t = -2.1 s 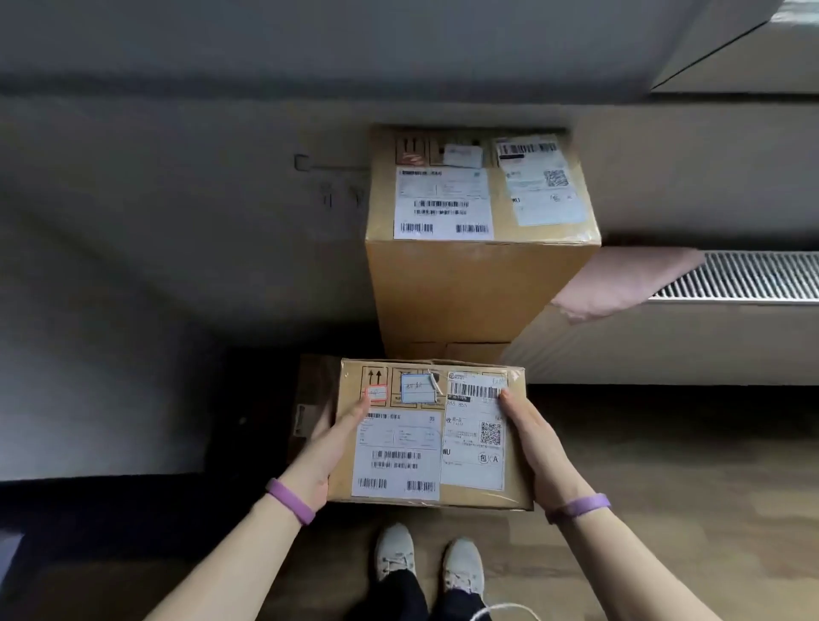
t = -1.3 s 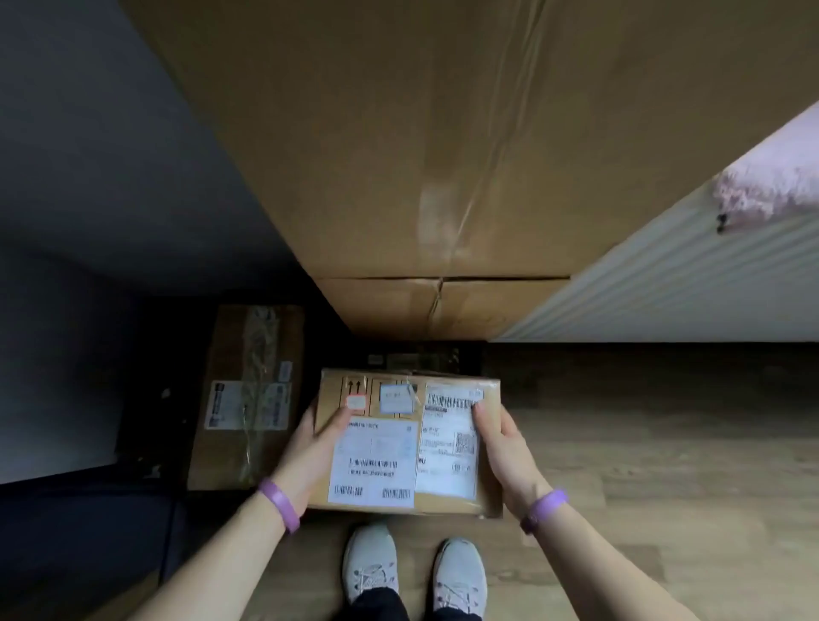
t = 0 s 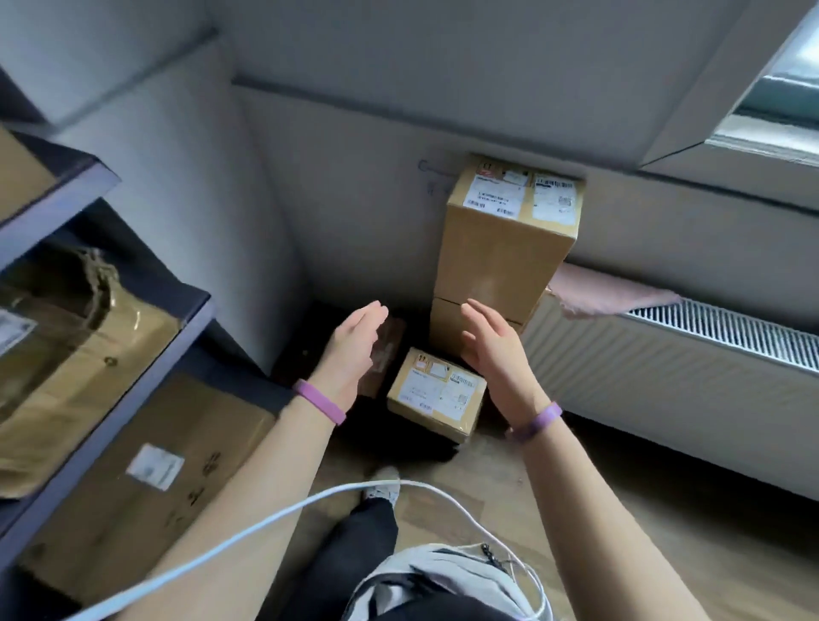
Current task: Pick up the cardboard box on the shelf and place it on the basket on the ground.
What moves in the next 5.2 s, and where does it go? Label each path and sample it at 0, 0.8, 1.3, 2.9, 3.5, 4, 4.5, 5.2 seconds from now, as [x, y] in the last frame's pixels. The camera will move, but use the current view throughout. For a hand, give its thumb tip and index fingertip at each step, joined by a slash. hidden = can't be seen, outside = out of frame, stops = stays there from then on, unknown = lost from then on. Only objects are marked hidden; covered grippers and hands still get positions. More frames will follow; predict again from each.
right hand: [459, 305]/[462, 297] outside unknown

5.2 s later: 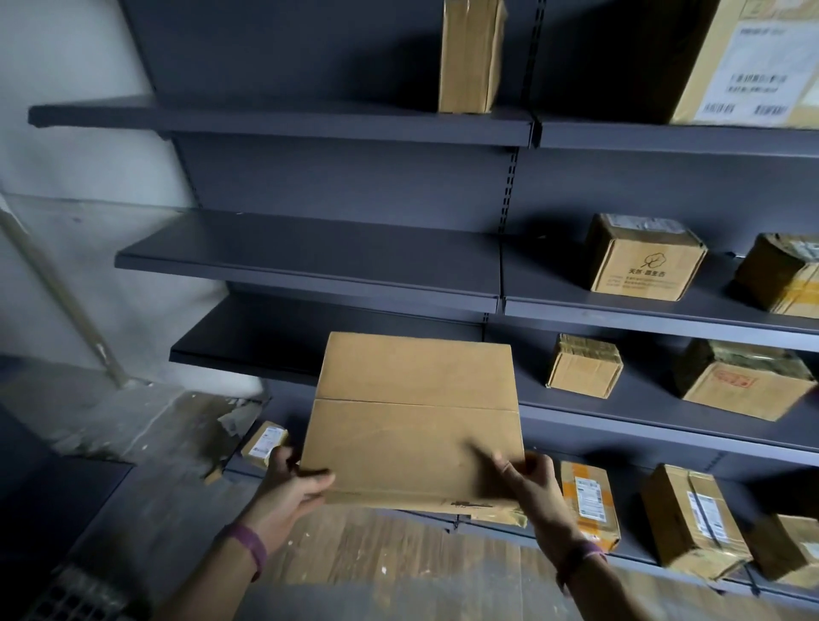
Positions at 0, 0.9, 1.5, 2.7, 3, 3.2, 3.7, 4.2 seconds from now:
PICO cardboard box with shipping labels: [413, 420] [407, 424] [406, 427] [411, 396] [424, 387] [400, 407] [394, 408] [435, 418]
left hand: [336, 485]/[310, 448] [318, 385]/[314, 402] [303, 495]/[289, 438] [286, 431]/[299, 427] [271, 418]/[277, 399] [281, 411]/[295, 404] [313, 379]/[328, 383] [367, 382]/[375, 387]
right hand: [489, 463]/[506, 452] [494, 449]/[495, 433] [485, 463]/[503, 405] [499, 407]/[521, 371] [538, 407]/[532, 384] [536, 412]/[517, 399] [483, 375]/[446, 380] [523, 394]/[494, 397]

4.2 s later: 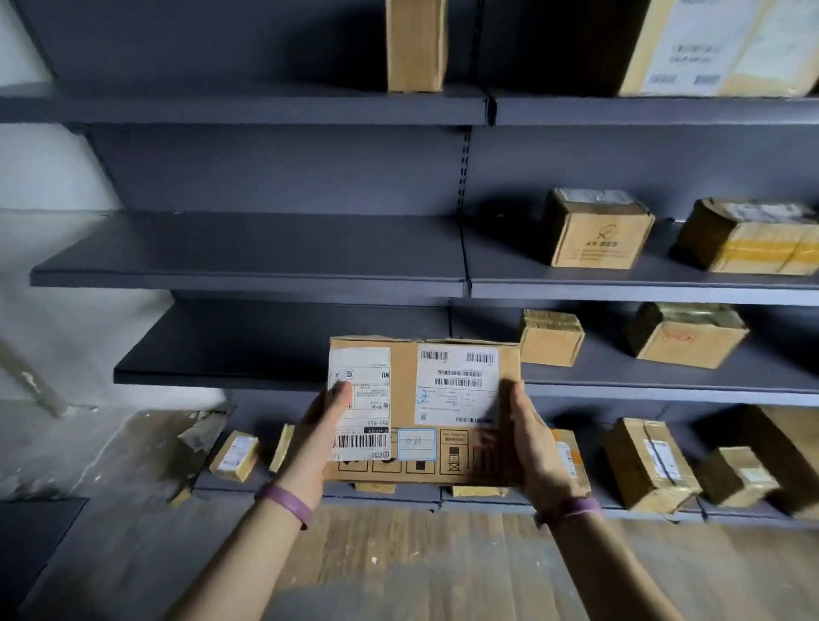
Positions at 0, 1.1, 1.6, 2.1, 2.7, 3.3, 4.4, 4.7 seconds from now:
PICO cardboard box with shipping labels: [422, 411] outside outside outside outside outside outside outside
left hand: [351, 383]/[358, 387] outside outside outside outside outside outside outside
right hand: [509, 380]/[479, 384] outside outside outside outside outside outside outside

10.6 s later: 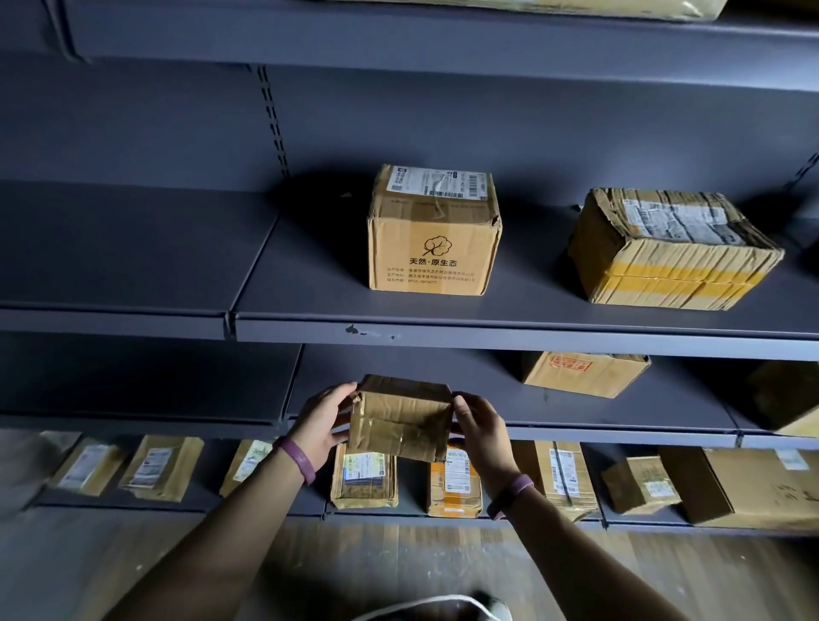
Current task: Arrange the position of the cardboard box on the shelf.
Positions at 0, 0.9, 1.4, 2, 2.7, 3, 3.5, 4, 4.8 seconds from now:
small taped cardboard box: [401, 417] [411, 398] [403, 389] stops
cardboard box with red stamp: [585, 373] [585, 373] [585, 373] [585, 373] [584, 388] [591, 398] [579, 440] [592, 434] [601, 448]
left hand: [354, 384]/[364, 392] [371, 388]/[377, 397] [379, 409]/[370, 390] [475, 415]/[478, 413] [563, 393]/[568, 385] [579, 433]/[570, 414] [520, 451]/[520, 438] [529, 469]/[522, 427] [543, 423]/[549, 431]
right hand: [457, 401]/[448, 396] [447, 404]/[447, 398] [432, 412]/[426, 389] [560, 426]/[566, 407] [643, 405]/[634, 384] [659, 443]/[641, 407] [670, 508]/[650, 443] [689, 437]/[676, 407] [702, 430]/[677, 422]

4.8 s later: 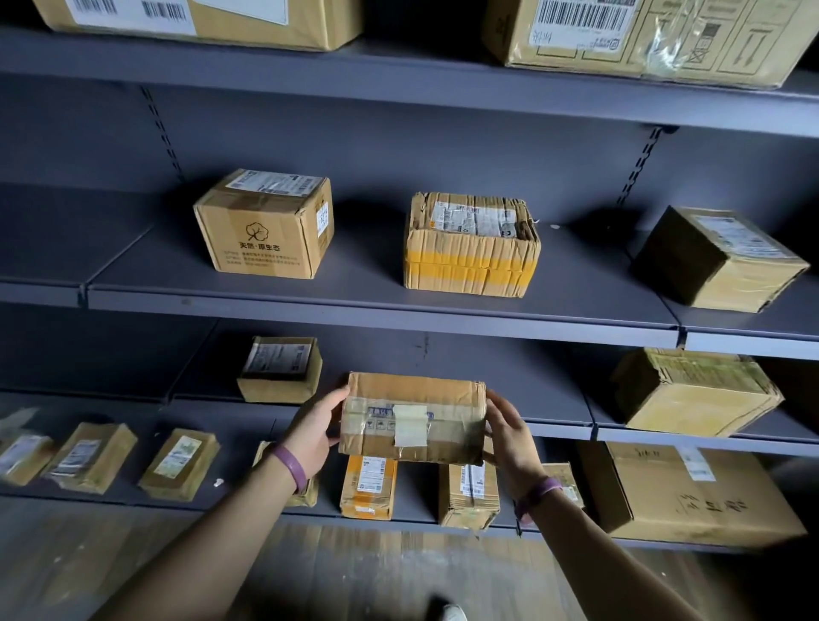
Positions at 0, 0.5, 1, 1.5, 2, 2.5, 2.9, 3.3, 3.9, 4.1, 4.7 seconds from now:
cardboard box with red stamp: [413, 417] [414, 428] [426, 401] [434, 385] [436, 374] stops
creased cardboard box with yellowish tape: [697, 391] [697, 391] [697, 391] [697, 391] [697, 391] [697, 391] [689, 402] [686, 410] [692, 446] [704, 450] [731, 453]
left hand: [350, 389]/[358, 397] [340, 379]/[356, 396] [371, 383]/[376, 388] [402, 384]/[393, 370] [413, 396]/[407, 401] [581, 404]/[579, 399] [666, 408]/[657, 403] [666, 438]/[674, 424] [644, 477]/[644, 465] [626, 489]/[634, 475] [676, 442]/[679, 439]
right hand: [484, 397]/[471, 392] [483, 398]/[461, 411] [475, 397]/[472, 405] [469, 383]/[473, 377] [491, 389]/[504, 387] [662, 440]/[669, 431] [750, 427]/[749, 398] [772, 447]/[746, 420] [809, 482]/[814, 445] outside/[817, 451] outside

